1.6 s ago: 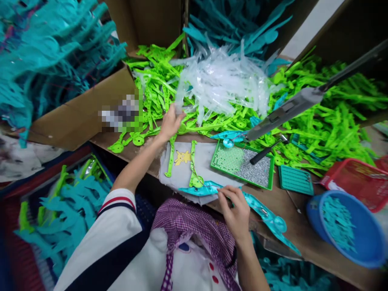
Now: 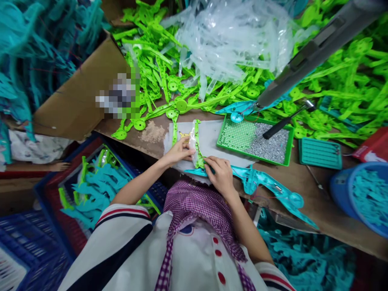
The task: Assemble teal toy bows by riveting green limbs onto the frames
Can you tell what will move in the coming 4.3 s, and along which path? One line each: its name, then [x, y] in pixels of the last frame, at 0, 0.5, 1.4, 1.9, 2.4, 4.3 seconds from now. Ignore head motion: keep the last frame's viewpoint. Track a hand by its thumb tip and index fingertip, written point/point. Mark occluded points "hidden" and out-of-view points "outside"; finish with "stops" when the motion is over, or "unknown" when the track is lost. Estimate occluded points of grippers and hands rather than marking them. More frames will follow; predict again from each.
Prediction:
clear plastic insert: [192, 137] [193, 142] [194, 148] stops
left hand: [196, 151]/[194, 137] [195, 152]/[195, 136] [194, 137]/[194, 137] [147, 118]/[145, 111] [146, 132]/[124, 119] [169, 75]/[168, 77]
right hand: [206, 165]/[203, 159] [205, 167]/[202, 161] [205, 166]/[203, 162] [206, 167]/[203, 161] [207, 167]/[203, 162] [236, 156]/[235, 151]

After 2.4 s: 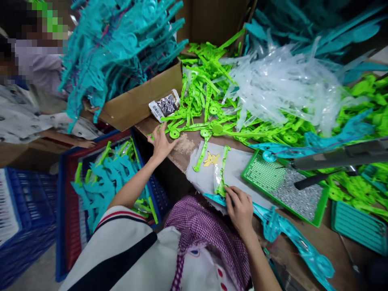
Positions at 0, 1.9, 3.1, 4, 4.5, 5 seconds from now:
left hand: [179, 140]/[166, 125] [219, 101]/[216, 102] [225, 157]/[229, 151] [227, 157]/[230, 154] stops
right hand: [228, 195]/[226, 188] [272, 199]/[268, 191] [223, 194]/[221, 179] [223, 193]/[220, 180] [222, 196]/[217, 189] [221, 197]/[216, 190]

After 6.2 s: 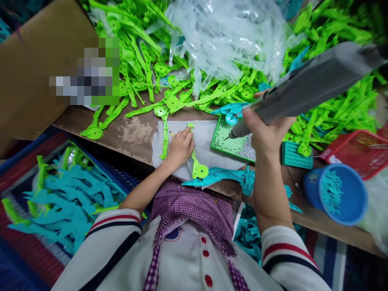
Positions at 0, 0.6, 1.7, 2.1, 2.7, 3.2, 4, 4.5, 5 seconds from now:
clear plastic insert: [190, 162] [191, 162] hidden hidden hidden [188, 147] stops
green bow limb cover: [195, 160] [196, 159] [197, 159] [197, 159] [196, 159] [194, 151] [194, 151] [194, 149] [195, 155]
gray electric screwdriver: [306, 87] [265, 100] [215, 75] [193, 76] [301, 75] [276, 117] [247, 130] [216, 131] [207, 128]
left hand: [192, 140]/[195, 138] [191, 142]/[194, 137] [192, 142]/[195, 137] [192, 142]/[195, 137] [192, 141]/[195, 138] [194, 155]/[182, 136] [195, 154]/[188, 134] [197, 154]/[190, 135] [197, 153]/[191, 137]
right hand: [246, 109]/[253, 91] [243, 104]/[234, 106] [202, 88]/[195, 91] [182, 93]/[184, 97] [255, 95]/[241, 96] [248, 121]/[239, 121] [225, 140]/[214, 129] [198, 136]/[195, 130] [189, 138]/[192, 138]

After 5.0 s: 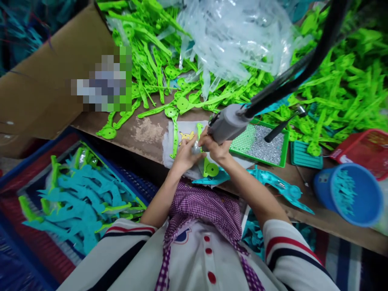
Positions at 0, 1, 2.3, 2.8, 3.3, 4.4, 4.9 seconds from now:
clear plastic insert: [196, 147] hidden hidden hidden hidden [193, 139] [193, 139]
green bow limb cover: [204, 155] [201, 140] [198, 131] [199, 134] [199, 136] [200, 140] [200, 140]
gray electric screwdriver: [227, 125] [276, 120] [221, 147] [255, 151] [285, 127] outside outside
left hand: [206, 153]/[200, 137] [215, 156]/[214, 157] [211, 141]/[209, 142] unknown
right hand: [204, 137]/[205, 138] [254, 123]/[241, 121] [191, 160]/[198, 155] [223, 156]/[216, 145] [274, 144]/[254, 134] [267, 211]/[260, 207] [278, 205]/[278, 209]

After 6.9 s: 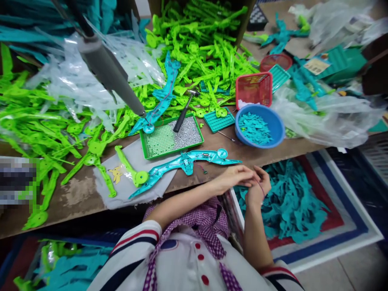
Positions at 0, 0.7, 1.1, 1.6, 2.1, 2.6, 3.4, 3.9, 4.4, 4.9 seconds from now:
teal bow frame: [187, 160] [187, 160] [185, 163] [183, 165] [184, 165] [183, 166] [184, 162] [182, 164] [170, 166] [170, 167]
thin purple bowstring: [259, 184] [232, 155] [191, 147] [192, 168] [194, 169] [193, 170] [197, 173] [193, 176] [181, 178] [181, 180]
green bow limb: hidden hidden hidden hidden hidden hidden [230, 139] [219, 144] [206, 142] [209, 144]
left hand: [255, 171]/[250, 174] [211, 136]/[212, 140] [197, 145]/[194, 151] [195, 148]/[195, 154] [197, 150]/[196, 155] [196, 150]/[197, 155] [201, 163]/[203, 164] [195, 164]/[195, 166] [182, 164]/[184, 165] [182, 165]/[184, 166]
right hand: [252, 170]/[253, 168] [257, 170]/[257, 169] [187, 125]/[185, 124] [176, 125]/[178, 118] [168, 115]/[169, 115] [163, 107]/[164, 104] [233, 146]/[236, 146] [228, 158]/[233, 147] [207, 152]/[207, 149] [208, 153]/[210, 151]

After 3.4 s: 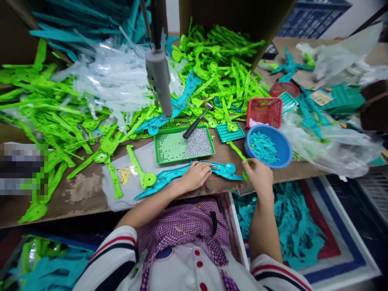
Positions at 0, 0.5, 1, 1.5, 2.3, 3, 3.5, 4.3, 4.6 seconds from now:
teal bow frame: [194, 171] [191, 172] [180, 172] [179, 173] [184, 176] [184, 176] [184, 173] [181, 175] [181, 175]
thin purple bowstring: [205, 183] [201, 185] [189, 186] [188, 187] [198, 173] [211, 169] [220, 181] [221, 169] [221, 170]
green bow limb: [239, 154] [229, 157] [215, 153] [219, 155] [222, 155] [223, 155] [223, 156] [222, 162] [223, 161]
left hand: [210, 173]/[212, 174] [204, 173]/[204, 175] [191, 172]/[192, 173] [191, 173]/[192, 173] [200, 156]/[199, 156] [215, 162]/[213, 163] [219, 187]/[228, 175] [220, 165]/[219, 169] [222, 171]/[224, 170]
right hand: [242, 160]/[244, 160] [238, 172]/[242, 161] [216, 163]/[215, 160] [217, 164]/[218, 163] [209, 176]/[206, 172] [219, 173]/[213, 176] [220, 177]/[221, 188] [225, 170]/[223, 169] [225, 170]/[223, 170]

